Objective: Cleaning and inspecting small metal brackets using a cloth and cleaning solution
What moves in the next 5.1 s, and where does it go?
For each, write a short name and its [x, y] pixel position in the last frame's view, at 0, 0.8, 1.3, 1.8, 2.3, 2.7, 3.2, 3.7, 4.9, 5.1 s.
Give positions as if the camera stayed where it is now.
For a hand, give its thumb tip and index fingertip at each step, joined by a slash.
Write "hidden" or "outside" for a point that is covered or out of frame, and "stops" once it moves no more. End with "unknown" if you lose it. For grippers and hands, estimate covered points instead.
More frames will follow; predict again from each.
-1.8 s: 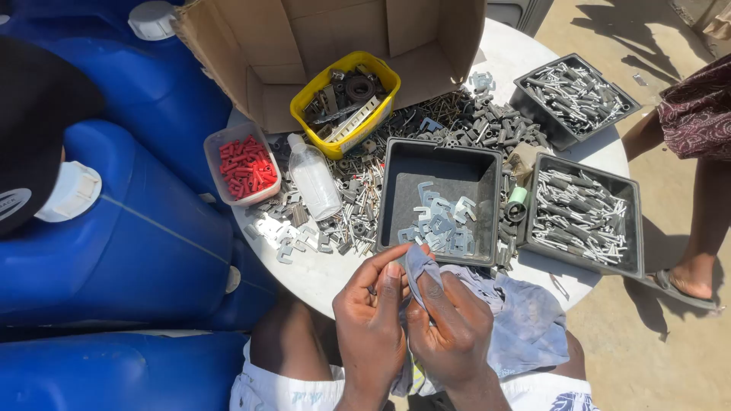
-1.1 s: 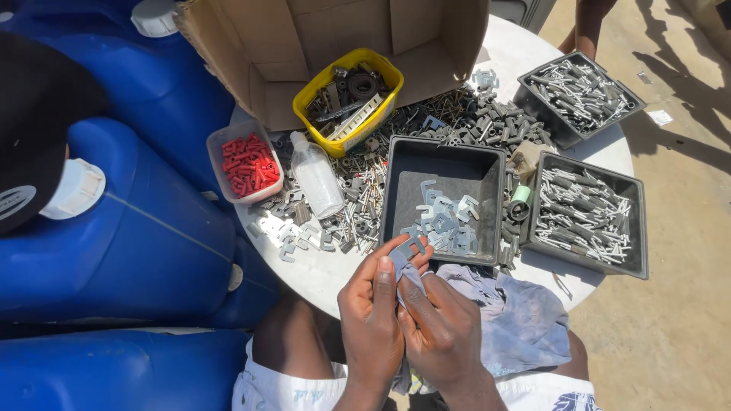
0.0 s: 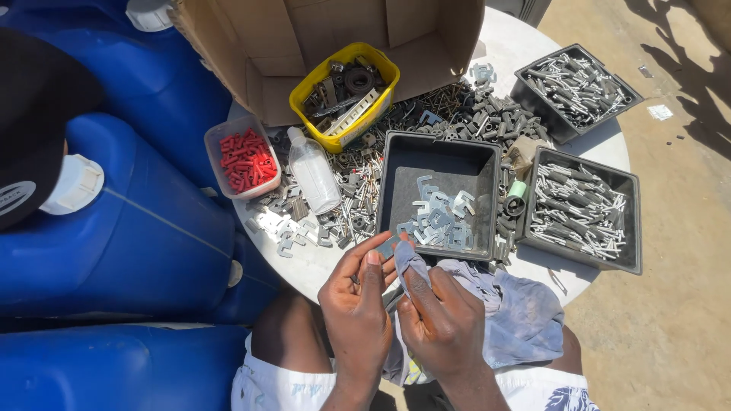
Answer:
blue-grey cleaning cloth: [503, 314] [449, 314] [438, 313] [441, 316] [426, 314] [500, 310] [494, 312] [491, 306] stops
small notched metal bracket: hidden hidden hidden [309, 227] [350, 224] [376, 227] [415, 231] [407, 231] stops
left hand: [373, 252]/[388, 235] [333, 194]/[338, 193] [331, 243]/[313, 233] [321, 229]/[313, 220] [337, 219]/[360, 215] [408, 257]/[422, 222] [402, 252]/[417, 226] [390, 270]/[406, 222] [397, 267]/[413, 227] [401, 265]/[410, 226]
right hand: [419, 289]/[407, 274] [498, 287]/[502, 251] [473, 290]/[478, 260] [470, 283]/[478, 260] [442, 284]/[442, 261] [427, 268]/[420, 256] [420, 279]/[409, 259] [409, 280]/[404, 274] [421, 282]/[414, 275] [415, 277]/[409, 273]

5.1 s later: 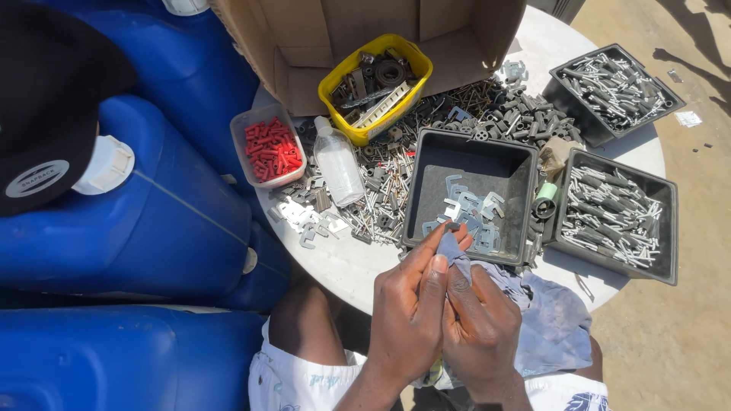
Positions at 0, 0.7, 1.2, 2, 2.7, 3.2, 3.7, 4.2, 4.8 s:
blue-grey cleaning cloth: [528, 314] [519, 317] [520, 318] [527, 317] [540, 319] [538, 320] [462, 314] [534, 317] [537, 319]
small notched metal bracket: [450, 228] [428, 231] [420, 229] [444, 231] [442, 236] [440, 240] [447, 242] [450, 228] [427, 233]
left hand: [443, 263]/[451, 223] [418, 242]/[433, 228] [410, 239]/[427, 223] [427, 249]/[451, 230] [437, 258]/[448, 232] [437, 253]/[446, 227] [435, 249]/[454, 233] [434, 252]/[454, 220] [419, 240]/[426, 212]
right hand: [449, 276]/[442, 271] [431, 289]/[423, 290] [440, 287]/[424, 284] [442, 282]/[435, 281] [464, 271]/[455, 274] [462, 275]/[449, 253] [483, 275]/[473, 250] [451, 281]/[441, 264] [440, 272]/[449, 277]

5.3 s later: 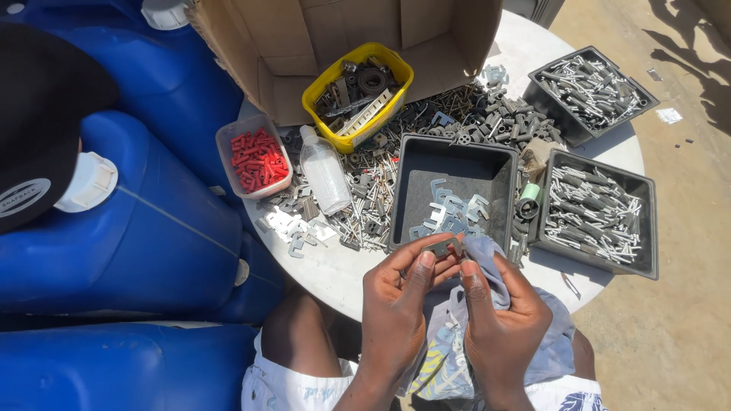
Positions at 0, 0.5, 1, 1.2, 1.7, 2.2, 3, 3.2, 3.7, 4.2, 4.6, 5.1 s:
blue-grey cleaning cloth: [457, 320] [529, 321] [521, 319] [521, 317] [516, 316] [516, 314] [510, 309] [519, 318] [466, 322] [477, 338] [466, 347] [431, 319]
small notched metal bracket: [443, 248] [428, 247] [442, 246] [436, 248] [420, 243] [411, 249] [398, 240] [416, 248] hidden hidden hidden hidden
left hand: [432, 251]/[451, 237] [424, 258]/[444, 233] [419, 256]/[446, 227] [412, 248]/[441, 237] [402, 250]/[427, 233] [393, 254]/[412, 235] [376, 240]/[403, 229] [403, 248]/[428, 237] [429, 218]/[431, 208] [488, 286]/[501, 244] [462, 281]/[461, 280] [412, 263]/[431, 236]
right hand: [469, 266]/[482, 251] [450, 277]/[441, 266] [431, 291]/[422, 281] [432, 286]/[422, 276] [434, 279]/[421, 268] [435, 278]/[424, 264] [434, 307]/[428, 296] [441, 284]/[430, 266] [503, 292]/[500, 279] [500, 306]/[486, 288] [475, 298]/[486, 264] [439, 248]/[444, 235]

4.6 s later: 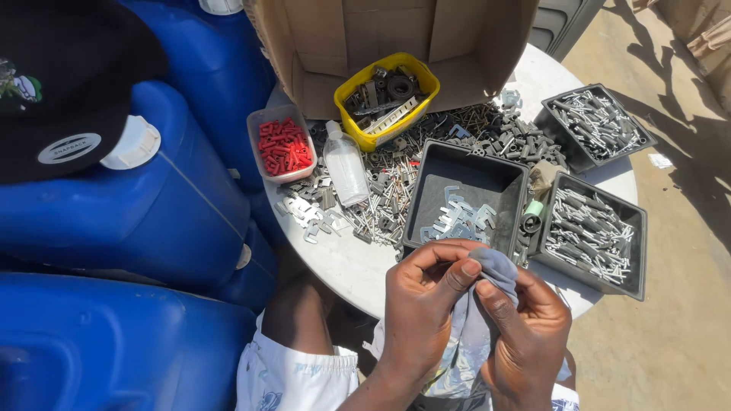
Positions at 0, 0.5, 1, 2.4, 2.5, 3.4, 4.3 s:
blue-grey cleaning cloth: [471, 325] [439, 300] [415, 291] [453, 303] [445, 302] [452, 299] [451, 304]
clear plastic bottle with white cap: [345, 166] [345, 166] [335, 164] [555, 242] [553, 240] [558, 242] [534, 270]
left hand: [478, 262]/[475, 263] [433, 243]/[449, 224] [385, 244]/[389, 224] [417, 262]/[420, 236] [420, 259]/[438, 228] [422, 262]/[431, 235] [414, 261]/[425, 234]
right hand: [480, 285]/[492, 257] [452, 237]/[457, 227] [303, 183]/[358, 176] [566, 260]/[586, 227] [569, 255]/[592, 225] [567, 258]/[604, 222] [546, 289]/[581, 256]

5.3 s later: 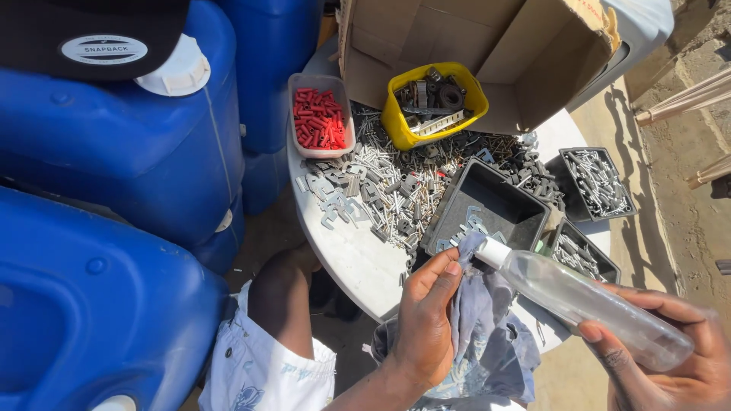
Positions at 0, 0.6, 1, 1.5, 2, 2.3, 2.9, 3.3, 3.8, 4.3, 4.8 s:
blue-grey cleaning cloth: [482, 329] [487, 328] [486, 329] [486, 331] [472, 310] [452, 299] [499, 323] [530, 356] [532, 349] [521, 348] [518, 346]
clear plastic bottle with white cap: [585, 301] [588, 297] [590, 301] [597, 317] [542, 239] [397, 139] [385, 158] stops
left hand: [457, 263]/[475, 247] [463, 265]/[485, 246] [461, 266]/[475, 243] [461, 265]/[478, 242] [430, 259]/[429, 239] [403, 265]/[401, 247] [470, 278]/[492, 265] [540, 314]/[538, 318] [541, 314]/[535, 334] [523, 294]/[518, 311] [520, 286]/[511, 306]
right hand: [584, 319]/[629, 303] [588, 312]/[636, 294] [591, 320]/[636, 296] [604, 331]/[641, 315] [547, 272]/[560, 248] [389, 145]/[423, 146] [579, 284]/[489, 269] [550, 370]/[534, 338] [553, 343]/[539, 315] [551, 350]/[529, 313] [549, 358]/[519, 311]

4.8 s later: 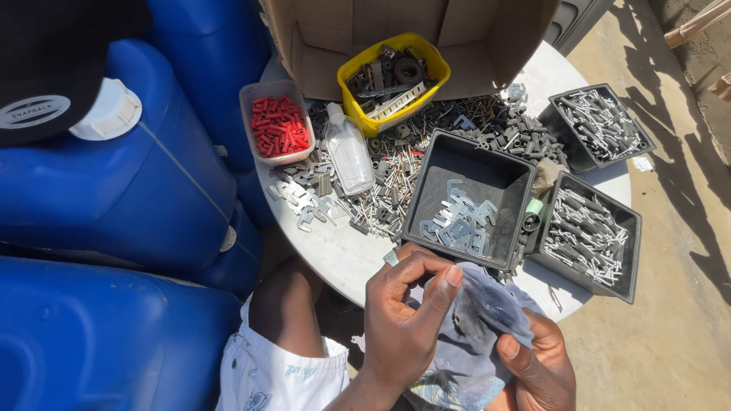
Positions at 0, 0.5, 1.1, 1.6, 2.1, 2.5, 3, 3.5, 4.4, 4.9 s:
blue-grey cleaning cloth: [471, 331] [481, 320] [476, 309] [535, 304] [548, 307] [462, 312] [543, 306] [534, 305] [533, 310] [464, 312]
small notched metal bracket: hidden hidden hidden [476, 228] [477, 235] [463, 239] [464, 244] [470, 228] [462, 230] [456, 245]
left hand: [456, 267]/[457, 289] [438, 269]/[435, 266] [317, 213]/[305, 217] [459, 238]/[472, 220] [459, 243]/[472, 229] [454, 246]/[463, 230] [458, 253]/[463, 237] [440, 251]/[464, 222] [438, 244]/[458, 225] [442, 240]/[450, 233]
right hand: [508, 340]/[481, 291] [546, 279]/[544, 276] [568, 273]/[546, 282] [465, 281]/[471, 275] [469, 276]/[469, 271] [477, 265]/[474, 256] [476, 270]/[474, 262] [457, 282]/[455, 269] [452, 279]/[452, 270] [490, 281]/[512, 261]

